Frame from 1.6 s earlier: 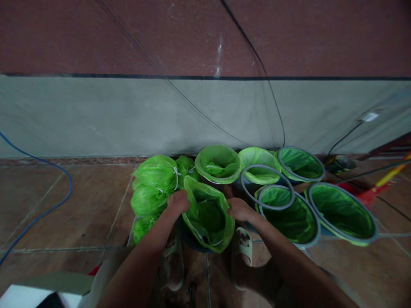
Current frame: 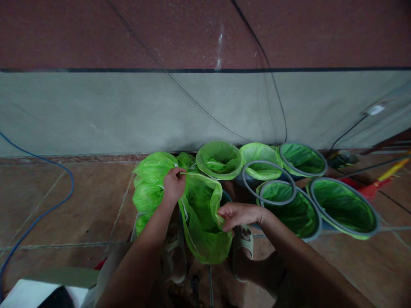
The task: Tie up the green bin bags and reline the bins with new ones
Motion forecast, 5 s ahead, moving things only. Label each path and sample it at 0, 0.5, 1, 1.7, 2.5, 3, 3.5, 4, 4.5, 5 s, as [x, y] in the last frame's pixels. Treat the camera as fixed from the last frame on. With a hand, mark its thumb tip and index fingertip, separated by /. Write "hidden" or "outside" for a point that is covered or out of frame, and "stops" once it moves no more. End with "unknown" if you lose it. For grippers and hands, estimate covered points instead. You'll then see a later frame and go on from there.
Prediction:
green drawstring bin bag: [204, 217] [209, 216] [210, 214] [208, 211] [212, 215] [211, 215] [211, 209] [211, 208] [210, 205] [210, 205]
left hand: [183, 176]/[185, 172] [191, 194]/[184, 183] [194, 198]/[192, 199] [179, 185]/[180, 186] [201, 193]/[192, 207] unknown
right hand: [225, 233]/[225, 228] [219, 206]/[223, 206] [223, 209]/[221, 198] unknown

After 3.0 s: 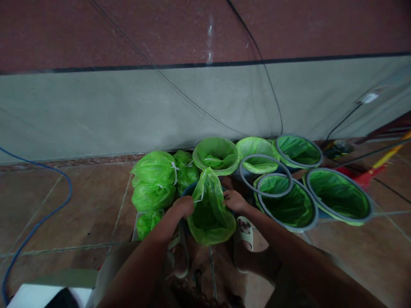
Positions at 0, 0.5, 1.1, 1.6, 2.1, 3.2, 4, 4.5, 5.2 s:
green drawstring bin bag: [210, 210] [210, 205] [209, 204] [208, 201] [208, 201] [208, 203] [208, 207] [210, 207] [208, 210]
right hand: [225, 204]/[221, 200] [223, 192]/[224, 193] [229, 199]/[228, 197] [226, 194]/[224, 190] [225, 192]/[224, 188] [223, 191]/[221, 187] [218, 193]/[215, 189] [217, 194]/[212, 191] [214, 199]/[210, 196]

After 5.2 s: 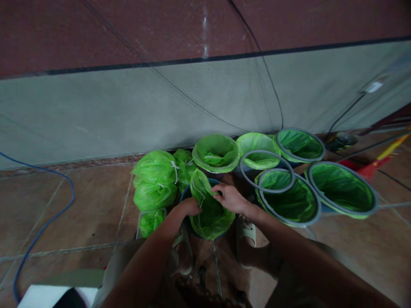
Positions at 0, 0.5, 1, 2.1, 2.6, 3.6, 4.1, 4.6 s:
green drawstring bin bag: [209, 208] [211, 211] [213, 204] [198, 205] [194, 209] [201, 208] [203, 205] [203, 205]
right hand: [215, 196]/[211, 194] [215, 197]/[211, 195] [220, 189]/[215, 188] [214, 206]/[232, 213] [207, 215]/[208, 217] [208, 181]/[209, 187] [223, 167]/[221, 170] [223, 167]/[222, 170]

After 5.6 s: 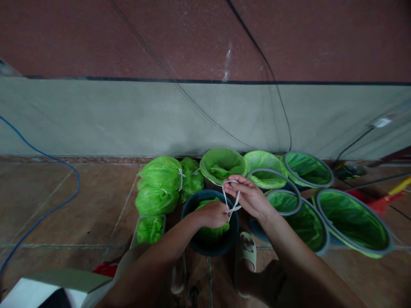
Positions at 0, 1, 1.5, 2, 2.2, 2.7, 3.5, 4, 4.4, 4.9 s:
left hand: [227, 217]/[230, 222] [224, 192]/[226, 205] [220, 196]/[224, 196] [224, 195]/[231, 194] [223, 190]/[225, 185] [225, 191]/[224, 195] [218, 188]/[215, 193] [214, 189]/[211, 198] [227, 188]/[223, 196] [224, 194]/[223, 198]
right hand: [231, 184]/[231, 180] [228, 186]/[225, 185] [223, 202]/[227, 209] [220, 197]/[219, 198] [223, 194]/[219, 195] [230, 190]/[228, 193] [234, 181]/[239, 191] [230, 183]/[236, 195] [230, 187]/[232, 198] [241, 172]/[228, 180]

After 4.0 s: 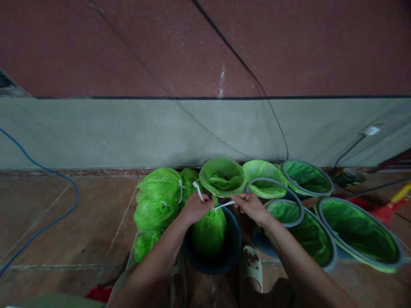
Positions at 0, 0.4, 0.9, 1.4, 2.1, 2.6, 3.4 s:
left hand: [214, 202]/[211, 210] [227, 201]/[223, 208] [224, 206]/[223, 210] [220, 204]/[218, 204] [221, 204]/[225, 203] [223, 206]/[224, 204] [216, 208]/[217, 212]
right hand: [230, 195]/[237, 207] [229, 200]/[232, 211] [239, 184]/[227, 192] [224, 205]/[225, 208] [222, 207]/[221, 207] [221, 207]/[223, 211] [228, 222]/[222, 201]

